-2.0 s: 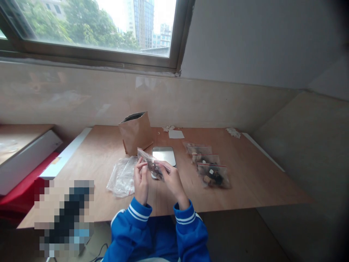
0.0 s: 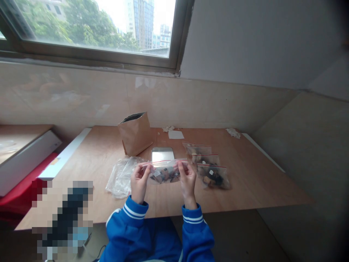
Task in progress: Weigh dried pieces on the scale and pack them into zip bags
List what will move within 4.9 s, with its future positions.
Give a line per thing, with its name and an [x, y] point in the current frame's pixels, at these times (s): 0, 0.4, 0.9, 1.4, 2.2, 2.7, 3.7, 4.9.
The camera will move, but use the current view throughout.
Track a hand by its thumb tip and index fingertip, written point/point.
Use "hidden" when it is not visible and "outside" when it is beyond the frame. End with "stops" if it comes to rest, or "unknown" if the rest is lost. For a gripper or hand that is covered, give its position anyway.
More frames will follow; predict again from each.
left hand: [151, 166]/[150, 165] [149, 165]/[149, 165] [146, 165]/[146, 167] [151, 168]/[149, 167] [155, 170]/[153, 171] [159, 173]/[158, 172] [158, 172]/[158, 171] [154, 170]/[154, 169]
right hand: [179, 162]/[176, 165] [179, 163]/[175, 166] [173, 164]/[171, 167] [173, 165]/[171, 166] [169, 169]/[169, 169] [170, 171]/[168, 172] [168, 170]/[164, 172] [165, 167]/[161, 169]

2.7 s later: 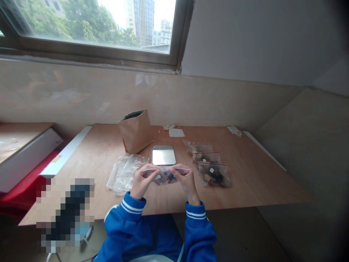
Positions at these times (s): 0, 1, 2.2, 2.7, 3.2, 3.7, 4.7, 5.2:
filled clear zip bag with white label: [163, 175] [162, 175] [158, 174] [159, 174] [188, 152] stops
brown paper pouch with red label: [136, 131] [136, 131] [136, 131] [136, 131] [136, 131] [135, 132] [149, 152] [148, 152]
left hand: [159, 171]/[158, 170] [158, 170]/[158, 168] [154, 167]/[154, 167] [143, 160]/[151, 163] [129, 156]/[130, 151] [135, 150]/[128, 142] [133, 152]/[135, 145] [134, 153]/[135, 145]
right hand: [170, 169]/[169, 170] [168, 168]/[164, 170] [165, 165]/[161, 167] [179, 161]/[170, 165] [202, 141]/[197, 145] [189, 146]/[192, 141] unknown

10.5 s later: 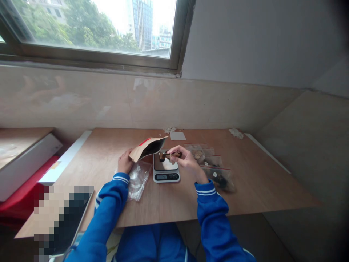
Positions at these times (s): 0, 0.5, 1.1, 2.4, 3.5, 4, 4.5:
tan curled dried pieces: [173, 154] [169, 163] [168, 163] [160, 165] stops
right hand: [169, 158]/[168, 155] [168, 161]/[166, 157] [172, 158]/[174, 157] [162, 164]/[158, 158] [154, 157]/[147, 158] unknown

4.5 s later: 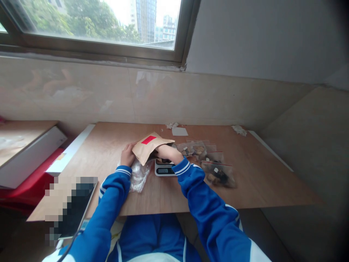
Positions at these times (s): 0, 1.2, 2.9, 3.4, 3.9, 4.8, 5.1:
brown paper pouch with red label: [149, 146] [149, 143] [151, 149] [147, 143] [145, 134] stops
dark rounded dried piece: hidden hidden hidden hidden [176, 152] [173, 160] [173, 160]
right hand: [152, 153]/[147, 147] [176, 159]/[178, 155] unknown

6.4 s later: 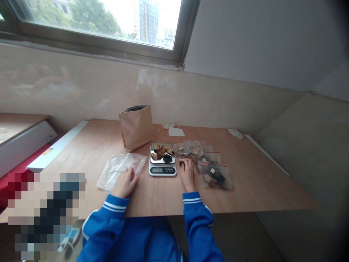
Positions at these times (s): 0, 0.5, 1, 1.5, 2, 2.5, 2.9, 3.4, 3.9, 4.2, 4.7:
clear zip bag: [131, 167] [150, 164] [142, 152] [146, 152] [143, 151] [141, 150] [142, 150] [141, 151] [142, 153] stops
orange-brown dried pieces: [169, 150] [169, 150] [169, 150] [169, 150] [169, 150] [158, 156] [140, 141] hidden hidden hidden hidden
dark rounded dried piece: [167, 158] [167, 158] [167, 159] [155, 147] hidden hidden hidden hidden hidden hidden hidden
small dark dried piece: hidden hidden hidden hidden hidden [156, 151] [158, 153] [160, 155] [147, 149] hidden hidden
left hand: [137, 175]/[133, 178] [141, 168]/[141, 175] [139, 146]/[136, 154] [143, 152]/[140, 160] [139, 152]/[138, 161] [138, 152]/[137, 161] [140, 152]/[139, 161] [137, 151]/[137, 160] [140, 154]/[139, 162] stops
right hand: [184, 164]/[179, 162] [160, 162]/[158, 169] [168, 162]/[166, 158] [157, 145]/[157, 148] [154, 159]/[152, 155] [159, 158]/[156, 159] [142, 141]/[146, 136] [163, 158]/[157, 155] [149, 146]/[149, 141] [158, 147]/[154, 144] [154, 145]/[155, 142]

